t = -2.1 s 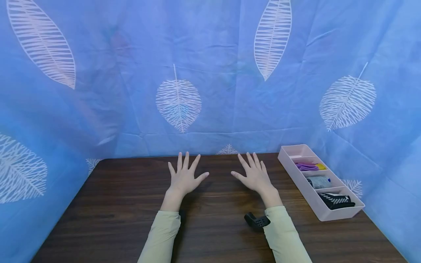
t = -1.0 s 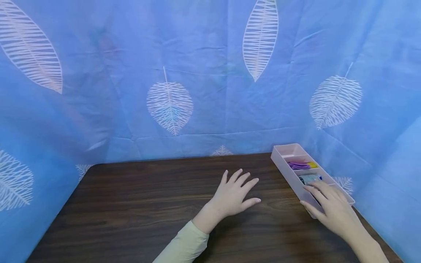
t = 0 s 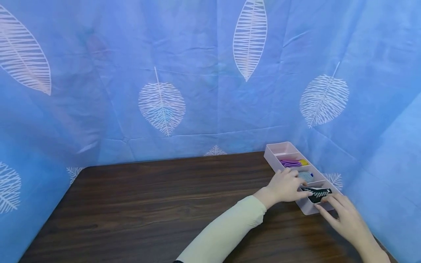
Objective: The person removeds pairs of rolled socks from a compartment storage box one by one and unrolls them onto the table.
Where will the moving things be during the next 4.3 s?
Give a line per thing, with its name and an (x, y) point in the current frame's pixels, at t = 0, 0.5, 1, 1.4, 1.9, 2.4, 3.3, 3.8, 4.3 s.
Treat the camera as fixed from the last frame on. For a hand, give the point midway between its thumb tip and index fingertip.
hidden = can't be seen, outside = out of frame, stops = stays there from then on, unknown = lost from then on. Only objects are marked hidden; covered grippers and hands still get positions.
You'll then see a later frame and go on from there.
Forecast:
black and white striped sock: (318, 194) (319, 194) (323, 194) (322, 195) (325, 191) (323, 182) (280, 179) (247, 182) (222, 189)
black and white striped sock: (318, 196) (319, 194) (323, 195) (322, 195) (325, 192) (323, 184) (280, 181) (247, 184) (222, 191)
left hand: (313, 191) (317, 196) (317, 194) (318, 195) (319, 190) (317, 181) (271, 179) (240, 181) (216, 189)

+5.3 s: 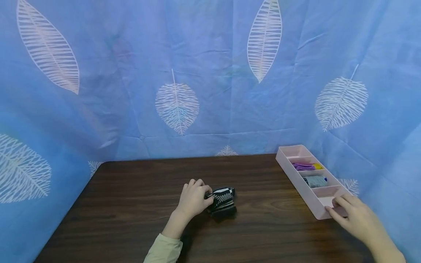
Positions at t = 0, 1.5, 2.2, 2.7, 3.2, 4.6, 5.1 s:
black and white striped sock: (222, 202) (222, 209) (221, 207) (219, 203) (218, 200) (216, 196) (216, 195)
left hand: (217, 196) (225, 198) (226, 192) (225, 184) (221, 179) (222, 171) (221, 166)
right hand: (333, 208) (234, 219) (231, 227) unknown

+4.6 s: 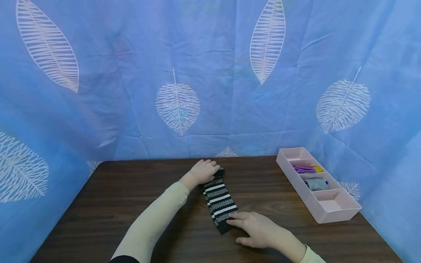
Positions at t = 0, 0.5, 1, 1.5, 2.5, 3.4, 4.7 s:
black and white striped sock: (218, 197) (218, 196) (218, 196) (218, 195) (216, 197) (206, 201) (149, 204)
black and white striped sock: (216, 199) (216, 198) (216, 197) (216, 196) (215, 198) (206, 202) (149, 206)
left hand: (222, 173) (221, 168) (221, 163) (220, 164) (204, 180) (188, 221) (136, 240)
right hand: (235, 232) (238, 233) (241, 235) (243, 236) (245, 224) (232, 192) (167, 187)

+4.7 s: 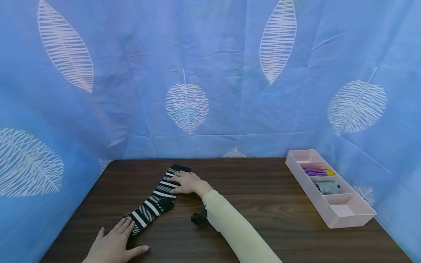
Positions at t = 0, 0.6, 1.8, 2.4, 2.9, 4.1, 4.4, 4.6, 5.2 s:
black and white striped sock: (157, 202) (140, 201) (126, 199) (123, 198) (123, 198) (126, 187) (127, 185) (129, 184) (142, 188)
black and white striped sock: (158, 204) (141, 201) (127, 199) (123, 198) (123, 197) (123, 187) stops
left hand: (145, 236) (124, 235) (105, 232) (103, 227) (103, 229) (99, 206) (99, 204) (103, 205) (120, 211)

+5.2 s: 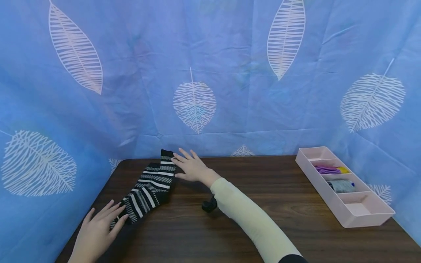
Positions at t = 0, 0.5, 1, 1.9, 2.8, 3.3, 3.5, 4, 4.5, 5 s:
black and white striped sock: (155, 191) (163, 201) (167, 200) (167, 199) (174, 201) stops
left hand: (131, 213) (142, 225) (146, 223) (153, 237) (155, 215) (188, 194) (203, 190) (236, 185) (267, 174) (300, 171)

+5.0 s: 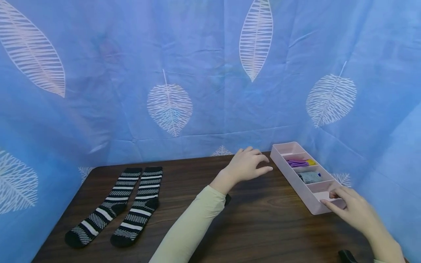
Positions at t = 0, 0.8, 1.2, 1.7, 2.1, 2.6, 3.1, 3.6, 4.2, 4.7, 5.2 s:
rolled gray socks with blue trim: (310, 177) (310, 177) (310, 177) (314, 177) (316, 176) (320, 173) (316, 170) (296, 172) (270, 197) (256, 197) (256, 196)
left hand: (275, 167) (303, 173) (307, 178) (308, 178) (308, 178) (309, 173) (303, 169) (283, 170) (259, 193) (247, 192) (251, 188)
right hand: (330, 201) (332, 203) (331, 203) (332, 203) (331, 203) (334, 203) (333, 203) (333, 203) (333, 203) (333, 202) (297, 197)

